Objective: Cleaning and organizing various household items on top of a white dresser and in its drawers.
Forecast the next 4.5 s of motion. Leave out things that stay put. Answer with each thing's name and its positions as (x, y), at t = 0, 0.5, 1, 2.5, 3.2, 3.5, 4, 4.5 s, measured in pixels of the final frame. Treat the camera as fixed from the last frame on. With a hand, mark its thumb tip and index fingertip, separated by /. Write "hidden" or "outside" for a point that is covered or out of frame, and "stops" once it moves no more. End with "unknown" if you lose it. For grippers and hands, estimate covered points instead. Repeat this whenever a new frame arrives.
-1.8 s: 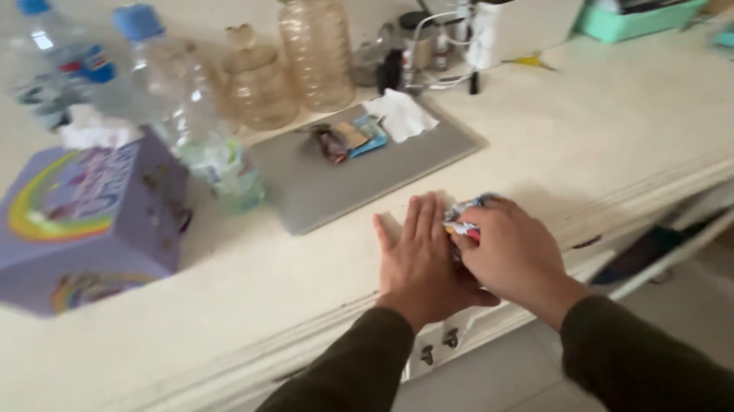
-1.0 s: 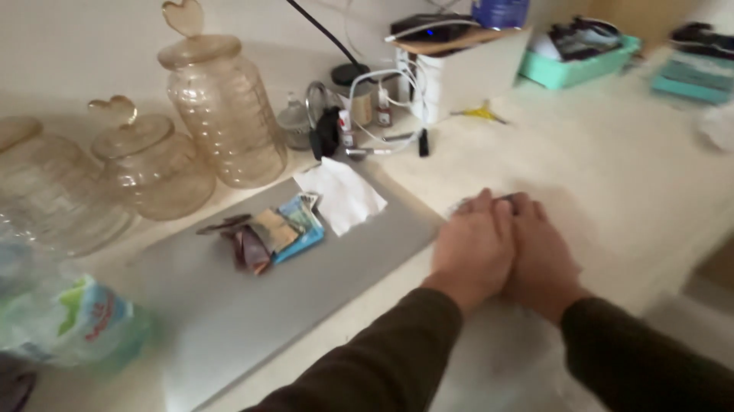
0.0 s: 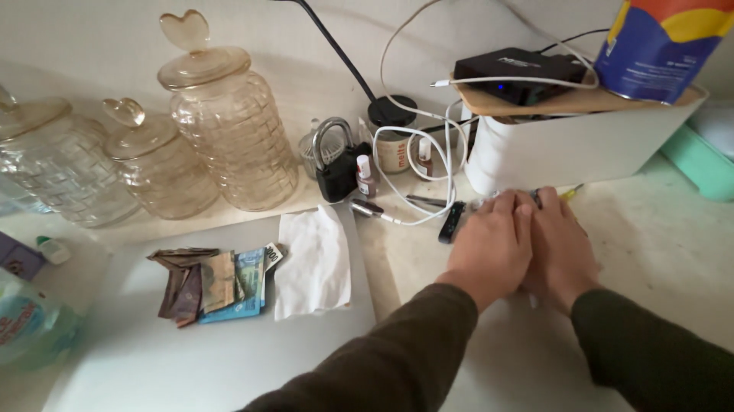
cartoon-print cloth: (489, 206) (642, 297) outside hidden hidden hidden hidden hidden
yellow Y-shaped hex wrench: (568, 195) (568, 195) hidden outside outside hidden hidden hidden
left hand: (524, 208)/(515, 203) (624, 243)/(614, 195) (646, 263)/(640, 219) outside outside outside outside outside
right hand: (503, 253)/(508, 200) (625, 305)/(631, 275) outside outside outside outside outside outside

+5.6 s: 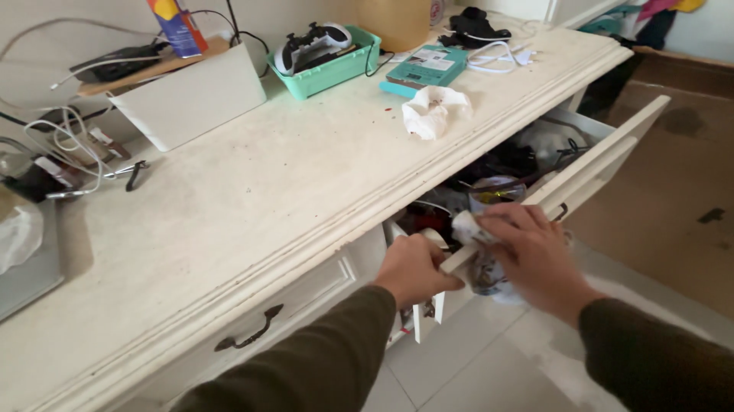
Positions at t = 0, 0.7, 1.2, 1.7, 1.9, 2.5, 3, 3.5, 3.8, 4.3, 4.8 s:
cartoon-print cloth: (491, 259) (623, 180) (677, 134) (671, 152) (671, 201) (675, 135) (658, 169) (640, 186) (630, 192) (585, 199) (552, 199)
white drawer with dark handle: (555, 206) (573, 190) (573, 205) (561, 208) (565, 201) (576, 193) (540, 176) (527, 175) (521, 181) (540, 161) (537, 154)
left hand: (460, 286)/(441, 271) (580, 200)/(558, 187) (646, 157)/(624, 117) (624, 147)/(620, 126) (626, 133)/(617, 118) (630, 145)/(644, 96) (565, 144)/(571, 89) (562, 171)/(530, 136) (567, 167)/(536, 133) (537, 160)/(557, 116) (510, 166)/(498, 112)
right hand: (492, 249)/(479, 223) (600, 178)/(582, 156) (662, 140)/(645, 118) (675, 148)/(674, 147) (678, 179)/(671, 188) (678, 114)/(679, 115) (624, 144)/(617, 147) (581, 169)/(567, 138) (576, 171)/(560, 137) (553, 172)/(539, 160) (528, 175)/(516, 159)

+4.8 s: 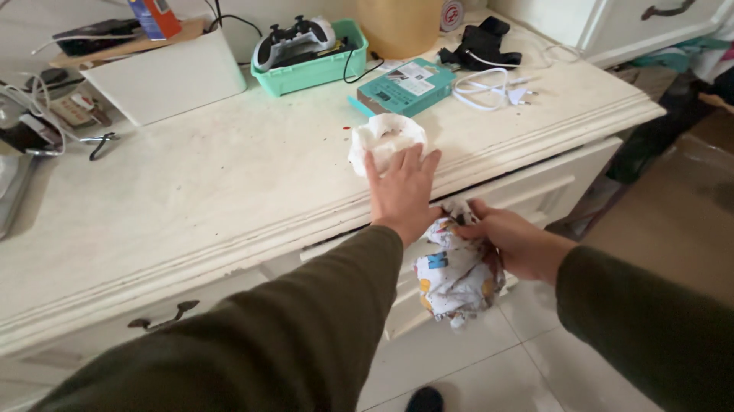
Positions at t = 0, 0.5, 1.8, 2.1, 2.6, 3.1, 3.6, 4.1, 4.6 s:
cartoon-print cloth: (456, 268) (494, 242) (262, 123) (391, 131) (314, 131) (203, 176) outside outside outside
white drawer with dark handle: (482, 206) (469, 196) hidden hidden hidden (134, 220) stops
crumpled stained white tissue: (384, 137) (388, 124) (166, 105) (167, 100) (166, 103) (155, 124) (117, 139) stops
left hand: (438, 214)/(435, 153) (444, 179)/(426, 134) (166, 133)/(168, 117) (172, 131)/(172, 114) (168, 131)/(172, 117) (162, 149)/(164, 134) outside outside outside
right hand: (459, 228)/(466, 204) (479, 192)/(478, 199) (245, 133)/(247, 113) (362, 142)/(376, 118) (294, 142)/(301, 118) (163, 201)/(157, 171) outside outside outside

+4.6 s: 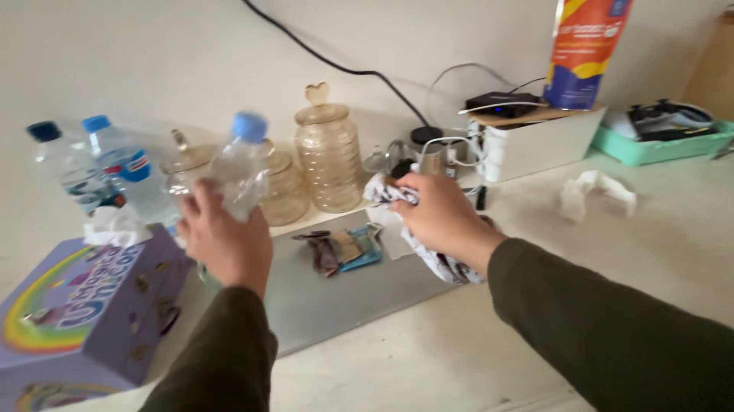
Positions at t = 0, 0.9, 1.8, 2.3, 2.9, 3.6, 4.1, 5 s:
cartoon-print cloth: (427, 238) outside outside outside outside outside stops
water bottle with light blue cap and green label: (233, 189) (681, 169) (676, 190) (678, 195) (695, 135) (666, 111) (664, 113) (650, 113)
flat teal cardboard box: outside outside outside outside outside outside outside (678, 99)
left hand: (254, 212)/(218, 185) (650, 185)/(656, 164) (676, 210)/(676, 202) (678, 216)/(671, 208) (723, 149)/(681, 118) (691, 137)/(644, 121) (691, 140)/(639, 135) (682, 153)/(637, 168)
right hand: (392, 205)/(397, 187) outside outside outside outside outside outside outside

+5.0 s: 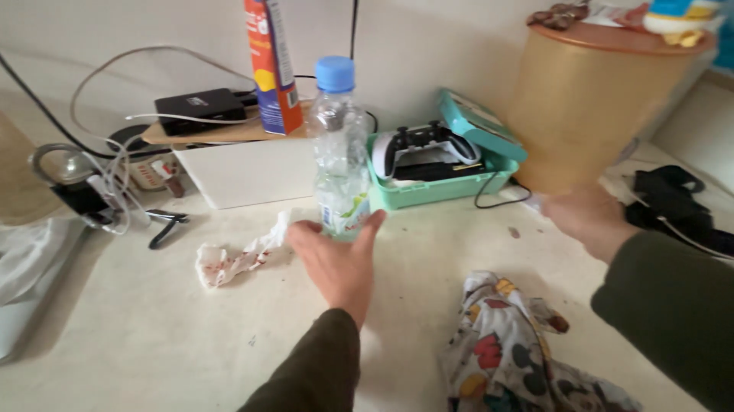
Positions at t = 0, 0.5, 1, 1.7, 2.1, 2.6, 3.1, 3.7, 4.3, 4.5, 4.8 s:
cartoon-print cloth: (510, 349) (510, 349) (510, 349) (510, 349) (510, 349) (510, 349) (443, 297) (444, 227) (425, 224) (413, 226) (258, 216)
crumpled stained white tissue: (239, 257) (239, 257) (239, 257) (239, 257) (239, 257) (239, 257) (239, 257) (215, 248) (173, 269) (170, 277) (102, 292)
water bottle with light blue cap and green label: (341, 154) (343, 162) (337, 161) (337, 161) (337, 161) (337, 161) (373, 148) (305, 142) (280, 152) (265, 158) (191, 161)
folded green banknote: hidden (573, 240) (460, 257) outside (2, 279) stops
left hand: (378, 215)/(321, 228) (379, 222)/(333, 240) (440, 253)/(447, 272) outside outside (294, 226)/(293, 252) (381, 232)/(337, 191) (314, 219)/(274, 194) (282, 240)/(233, 202) (262, 246)/(218, 211) (192, 251)/(145, 221)
right hand: (543, 209)/(553, 214) (571, 264)/(569, 261) (487, 255)/(484, 258) (66, 293)/(73, 290) (95, 251)/(100, 254) (378, 247)/(397, 229) (404, 319)/(407, 278) (415, 235)/(417, 221) (402, 250)/(407, 230) (397, 249)/(404, 225) (253, 236)/(261, 214)

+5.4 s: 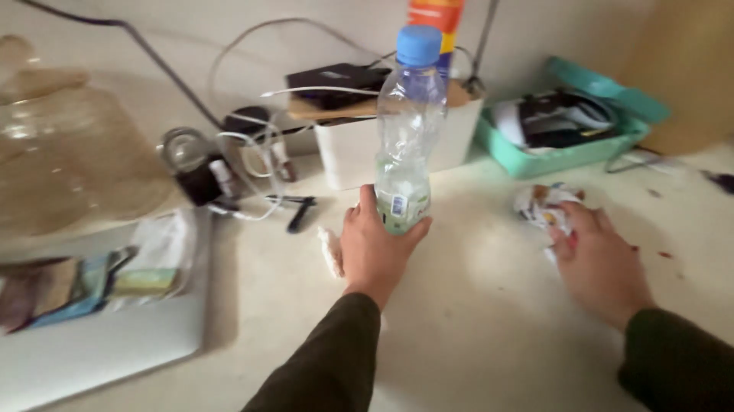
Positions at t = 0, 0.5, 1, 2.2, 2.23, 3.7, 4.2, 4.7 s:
cartoon-print cloth: (548, 213) (733, 261) (676, 245) outside outside outside outside outside
crumpled stained white tissue: (331, 252) (400, 250) stops
water bottle with light blue cap and green label: (408, 135) (476, 122) (459, 127) stops
left hand: (428, 224)/(383, 200) (496, 216)/(434, 172) (525, 249)/(511, 213) (585, 271)/(558, 240) (584, 271)/(557, 240) (693, 270)/(689, 256) (687, 274)/(691, 255) (637, 261)/(626, 246)
right hand: (553, 233)/(562, 208) (722, 285)/outside (622, 265)/(638, 238) (657, 263)/(666, 247) (659, 266)/(668, 245) outside outside outside

